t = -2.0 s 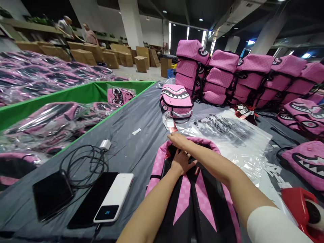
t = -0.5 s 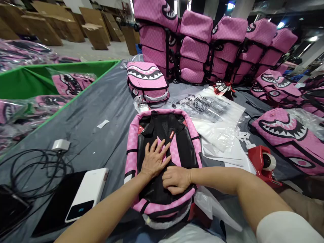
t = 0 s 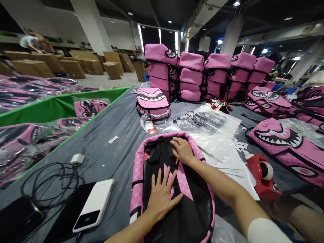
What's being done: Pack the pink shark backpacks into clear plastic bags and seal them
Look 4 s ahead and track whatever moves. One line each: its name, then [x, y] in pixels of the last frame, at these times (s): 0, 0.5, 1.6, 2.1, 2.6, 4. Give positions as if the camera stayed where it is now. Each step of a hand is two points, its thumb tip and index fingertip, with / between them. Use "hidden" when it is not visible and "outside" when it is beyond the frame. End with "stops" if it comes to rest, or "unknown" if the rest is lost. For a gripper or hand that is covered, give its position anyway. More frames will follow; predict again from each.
pink shark backpack: [172, 192] [173, 179] [171, 172] [170, 169] [172, 172] [172, 211]
clear plastic bag: [205, 128] [207, 124] [205, 125] [206, 124] [201, 128] [184, 162]
left hand: [180, 194]/[176, 173] [176, 158]/[171, 147] [177, 156]/[172, 146] [176, 157]/[171, 146] [175, 155]/[174, 148] [162, 187]/[157, 186]
right hand: [172, 153]/[168, 147] [185, 129]/[183, 129] [186, 132]/[182, 130] [178, 129]/[178, 130] [183, 107]/[185, 109] [184, 162]/[186, 168]

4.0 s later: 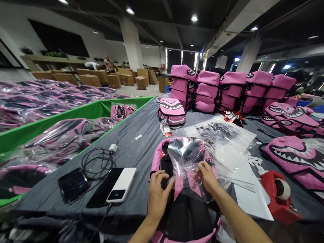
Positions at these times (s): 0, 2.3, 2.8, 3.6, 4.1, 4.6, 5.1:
pink shark backpack: [185, 192] [185, 192] [184, 198] [181, 163] stops
clear plastic bag: [195, 163] [181, 180] [184, 202] [175, 176] stops
small translucent sheet: [230, 239] [230, 239] [230, 239] [230, 239] [209, 205] [213, 242] outside
left hand: [176, 177]/[172, 178] [126, 211]/[134, 197] unknown
right hand: [196, 162]/[197, 168] [226, 197]/[219, 190] [227, 236]/[226, 241] [222, 184]/[225, 190] [210, 221]/[213, 197] outside/[215, 233] [213, 234]/outside

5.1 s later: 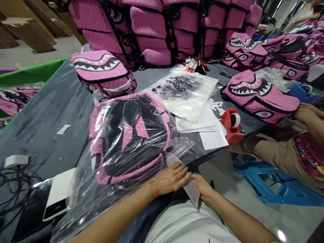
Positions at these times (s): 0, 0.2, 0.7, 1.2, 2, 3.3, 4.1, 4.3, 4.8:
clear plastic bag: [127, 155] [127, 155] [132, 145] [131, 160] [130, 140] [134, 151] [143, 148] [143, 150] [137, 148]
small translucent sheet: [188, 185] [190, 190] [181, 130] [170, 118] hidden hidden hidden hidden hidden
left hand: [183, 181]/[192, 176] [183, 180]/[191, 176] [176, 140]/[182, 133] [178, 115]/[174, 108] [154, 158]/[160, 151] unknown
right hand: [185, 177]/[186, 185] [194, 164]/[193, 159] [192, 114]/[188, 114] [196, 155]/[193, 149] [191, 147]/[196, 146] [208, 149]/[210, 151] [193, 145]/[198, 141] [194, 144]/[198, 141] [199, 149]/[202, 145]

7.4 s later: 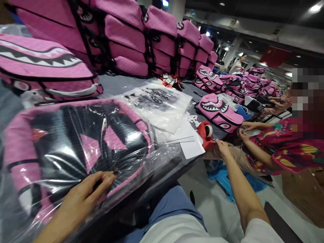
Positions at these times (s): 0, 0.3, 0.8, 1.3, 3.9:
pink shark backpack: [81, 152] [84, 153] [90, 154] [94, 150] [100, 149]
clear plastic bag: [86, 162] [86, 161] [95, 164] [98, 160] [105, 154]
left hand: [114, 178]/[113, 177] [116, 178]/[114, 179] [117, 175]/[110, 185] [114, 172]/[111, 182] [57, 204]/[68, 208]
right hand: [216, 136]/[216, 142] [213, 136]/[214, 140] [196, 147]/[199, 153] [129, 169]/[135, 162] unknown

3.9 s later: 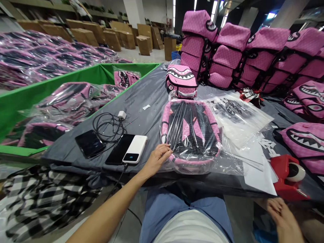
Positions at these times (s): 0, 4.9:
pink shark backpack: [181, 81] [189, 157]
left hand: [172, 152]/[171, 157] [176, 107]/[172, 108]

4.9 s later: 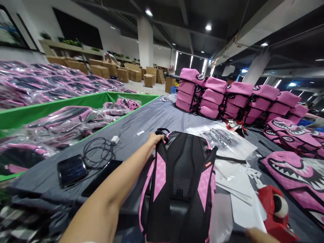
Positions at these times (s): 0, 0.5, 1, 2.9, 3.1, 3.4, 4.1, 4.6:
pink shark backpack: [178, 189] [179, 177] [186, 167] [183, 172] [185, 172] [186, 179] [180, 177] [181, 181]
left hand: [167, 135]/[164, 136] [166, 132]/[163, 131] [159, 136]/[155, 137] unknown

